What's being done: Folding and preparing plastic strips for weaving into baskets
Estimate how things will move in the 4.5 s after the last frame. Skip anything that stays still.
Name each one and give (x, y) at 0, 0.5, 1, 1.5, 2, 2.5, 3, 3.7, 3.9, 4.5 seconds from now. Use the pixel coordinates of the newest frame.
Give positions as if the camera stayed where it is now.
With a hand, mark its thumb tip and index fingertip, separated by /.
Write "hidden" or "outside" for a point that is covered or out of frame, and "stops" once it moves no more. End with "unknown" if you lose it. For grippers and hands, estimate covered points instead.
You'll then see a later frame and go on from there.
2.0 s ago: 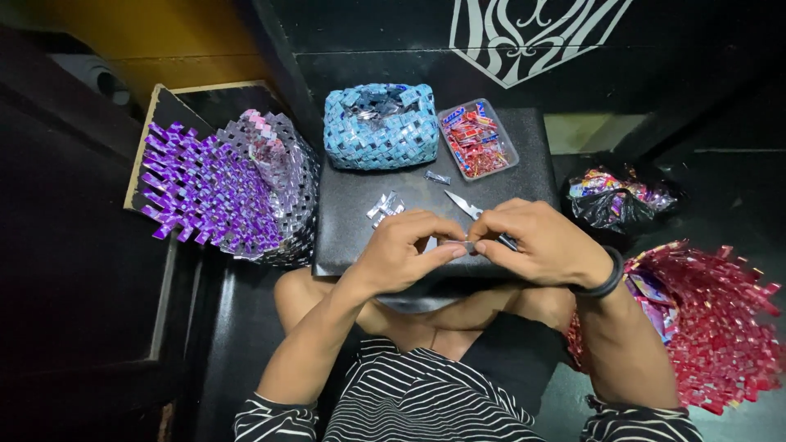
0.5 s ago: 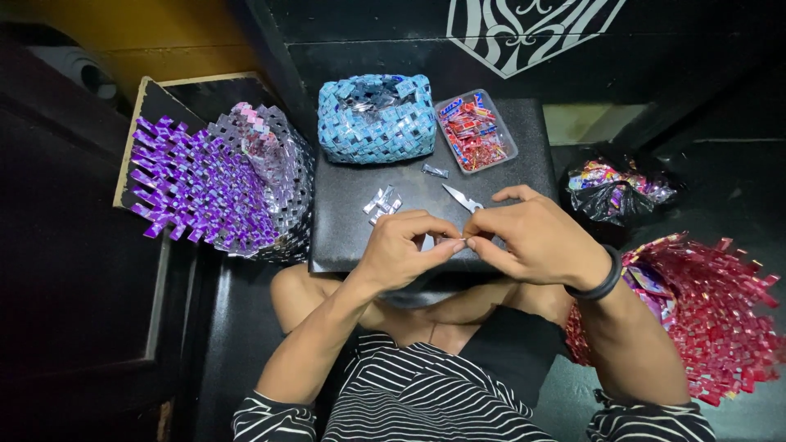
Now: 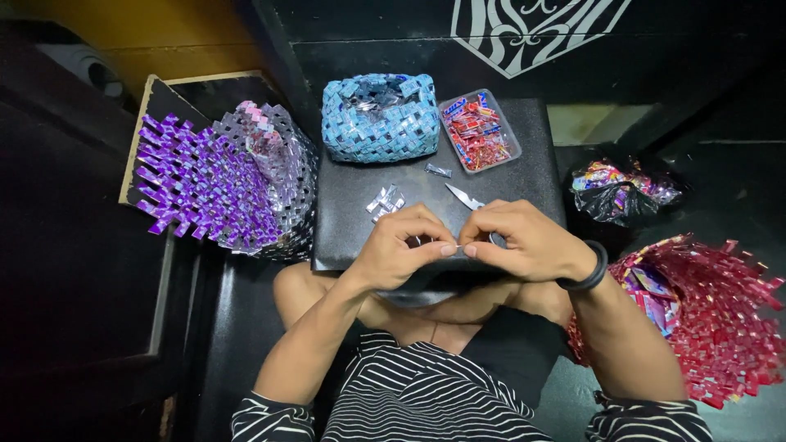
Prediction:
folded silver plastic strip: (459, 247) (463, 252) (459, 243) (460, 243) (449, 209) (445, 206) (425, 261) (417, 254) (420, 243) (430, 224)
left hand: (452, 248)/(454, 243) (454, 252)/(449, 253) (450, 247)/(441, 248) (452, 238)/(439, 249) (439, 220)/(439, 204) (435, 214)/(434, 204) (415, 265)/(418, 258) (404, 260)/(408, 253) (411, 250)/(414, 243) (382, 205)/(370, 195)
right hand: (466, 246)/(476, 254) (472, 248)/(489, 259) (477, 241)/(471, 238) (473, 247)/(478, 255) (459, 217)/(463, 192) (451, 213)/(450, 203) (431, 265)/(432, 261) (430, 253)/(430, 257) (431, 240)/(428, 240) (442, 222)/(440, 218)

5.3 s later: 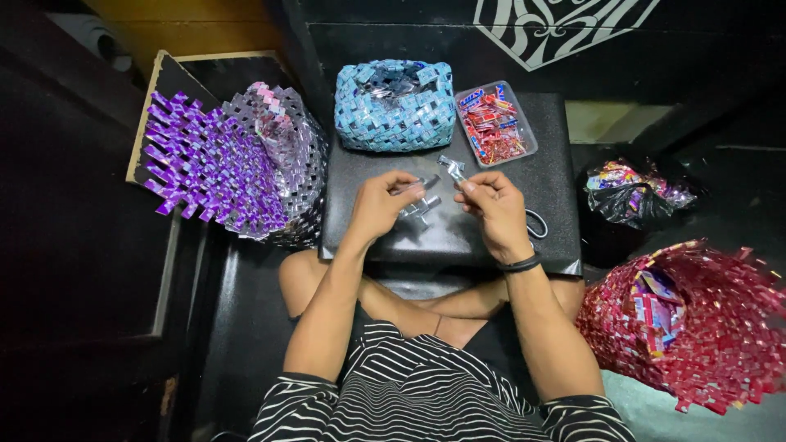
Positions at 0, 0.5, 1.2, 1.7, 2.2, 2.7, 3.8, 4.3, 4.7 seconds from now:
folded silver plastic strip: (457, 176) (458, 172) (462, 183) (460, 184) (468, 202) (463, 201) (454, 208) stops
small woven silver strip piece: (419, 203) (433, 207) (434, 213) (437, 207) (443, 205) (445, 214) (446, 223) stops
left hand: (422, 195)/(415, 184) (427, 189)/(430, 182) (435, 199)/(435, 191) (440, 198)/(437, 188) (446, 204)/(442, 200) (446, 208)/(442, 200) (443, 199)/(445, 202) stops
right hand: (466, 184)/(471, 180) (467, 187)/(471, 182) (472, 189)/(474, 185) (469, 197)/(472, 191) (487, 202)/(492, 189) (459, 215)/(465, 200) (456, 210)/(458, 211) (462, 206)/(456, 211) (463, 210)/(458, 216)

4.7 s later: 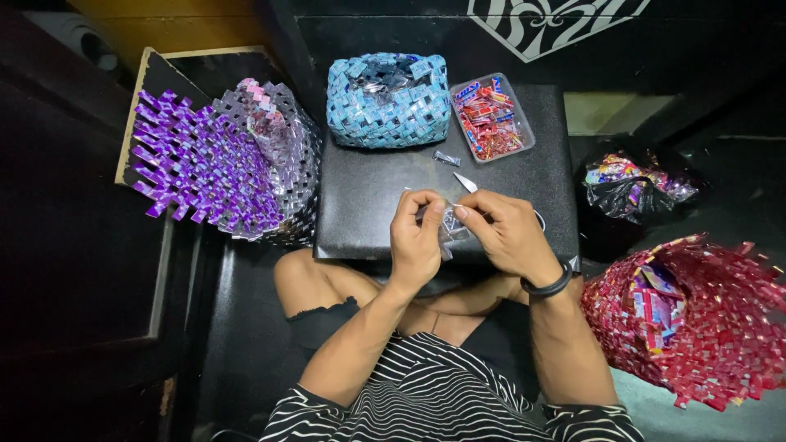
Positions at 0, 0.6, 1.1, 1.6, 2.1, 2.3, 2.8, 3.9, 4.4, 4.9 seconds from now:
small woven silver strip piece: (448, 226) (449, 229) (450, 231) (450, 232) (456, 232) (458, 233) (459, 225) (461, 224) (464, 224) (465, 229)
left hand: (443, 200)/(444, 203) (444, 203)/(447, 207) (444, 203)/(447, 206) (446, 204)/(444, 204) (451, 208)/(446, 204) (454, 212)/(450, 205) (449, 206)/(445, 201) (458, 217)/(450, 205) (466, 219)/(454, 212) (464, 220)/(456, 211)
right hand: (461, 210)/(456, 216) (458, 212)/(453, 218) (459, 213)/(453, 217) (460, 211)/(455, 210) (464, 212)/(461, 204) (468, 213)/(470, 195) (463, 214)/(471, 185) (471, 217)/(471, 213) stops

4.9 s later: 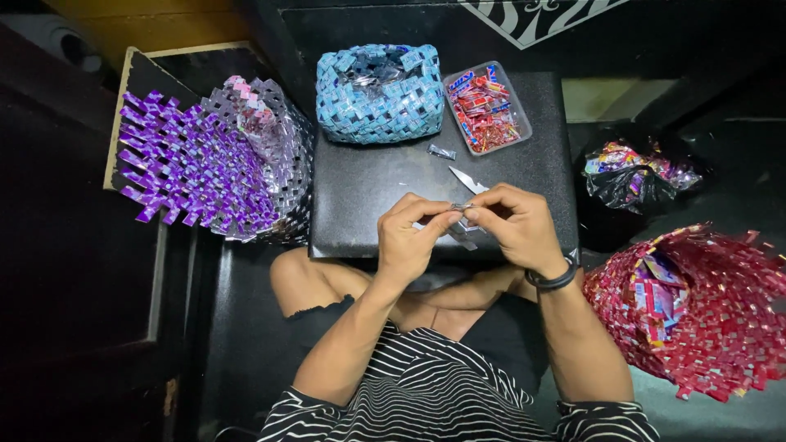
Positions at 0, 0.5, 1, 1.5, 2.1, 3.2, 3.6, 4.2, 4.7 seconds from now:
small woven silver strip piece: (461, 225) (462, 226) (470, 234) (470, 236) (471, 227) (471, 231) (471, 240) stops
left hand: (460, 216)/(452, 207) (450, 210)/(447, 204) (463, 224)/(463, 214) (465, 226)/(463, 215) (465, 225)/(458, 219) (462, 223)/(461, 230) (458, 224)/(460, 221) (438, 222)/(436, 225) (447, 223)/(447, 222)
right hand: (467, 214)/(468, 212) (471, 215)/(474, 208) (475, 221)/(473, 220) (476, 225)/(474, 228) (481, 219)/(477, 215) (484, 224)/(481, 223) (481, 223)/(479, 223) (477, 218)/(472, 219) (476, 213)/(475, 218)

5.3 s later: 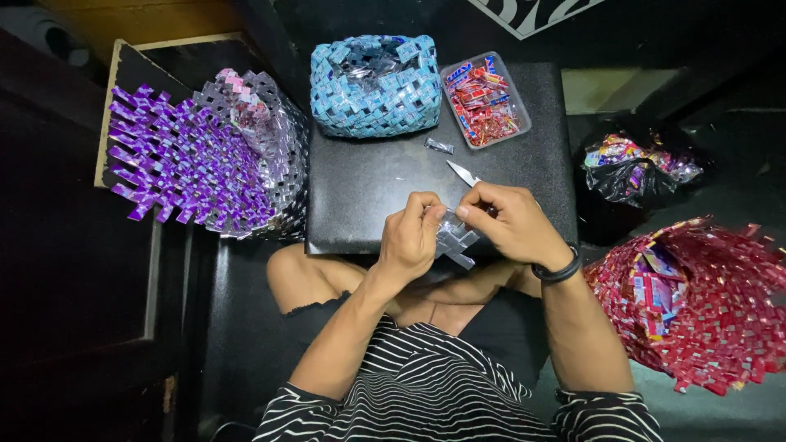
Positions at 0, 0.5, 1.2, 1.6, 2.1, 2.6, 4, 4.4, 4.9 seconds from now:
small woven silver strip piece: (454, 237) (457, 241) (441, 218) (434, 217) (442, 209) (443, 211) (448, 206) (439, 214) (448, 216)
left hand: (440, 203)/(438, 211) (447, 213)/(442, 222) (420, 196)/(422, 202) (408, 196)/(412, 201) (445, 207)/(431, 192) (433, 204)/(438, 209) (431, 208)/(434, 218) (422, 197)/(430, 205) (435, 215)/(433, 215)
right hand: (460, 210)/(464, 217) (465, 210)/(471, 219) (441, 226)/(448, 217) (442, 223)/(443, 214) (439, 225)/(447, 219) (443, 225)/(449, 228) (457, 210)/(460, 214) (436, 221)/(447, 214) (461, 198)/(461, 206)

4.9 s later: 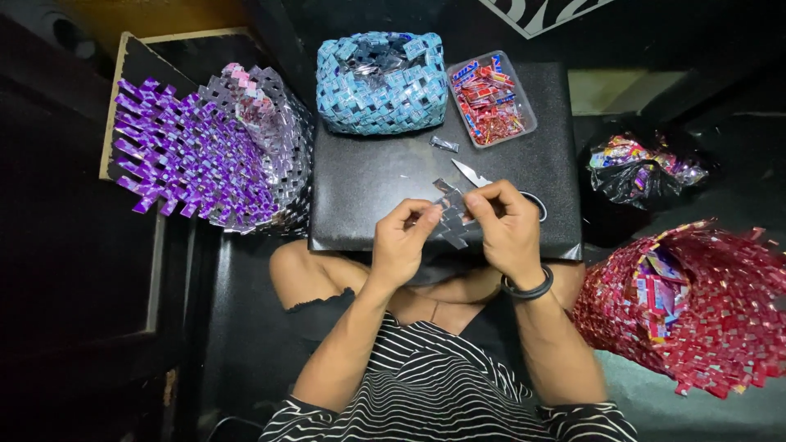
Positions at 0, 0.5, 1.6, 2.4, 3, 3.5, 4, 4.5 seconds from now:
small woven silver strip piece: (452, 215) (450, 213) (456, 229) (463, 211) (467, 215) (463, 218) (463, 227) (469, 208)
left hand: (439, 213)/(437, 214) (428, 201)/(435, 208) (440, 206)/(441, 219) (453, 229)/(450, 224) (464, 243)/(460, 243) (449, 196)/(453, 200) (450, 205)/(454, 216) (457, 209)/(440, 192)
right hand: (466, 196)/(466, 205) (473, 200)/(471, 210) (463, 186)/(466, 197) (492, 163)/(490, 184) (495, 168)/(492, 188) (484, 172)/(482, 190) (482, 180)/(479, 196) (524, 171)/(508, 189)

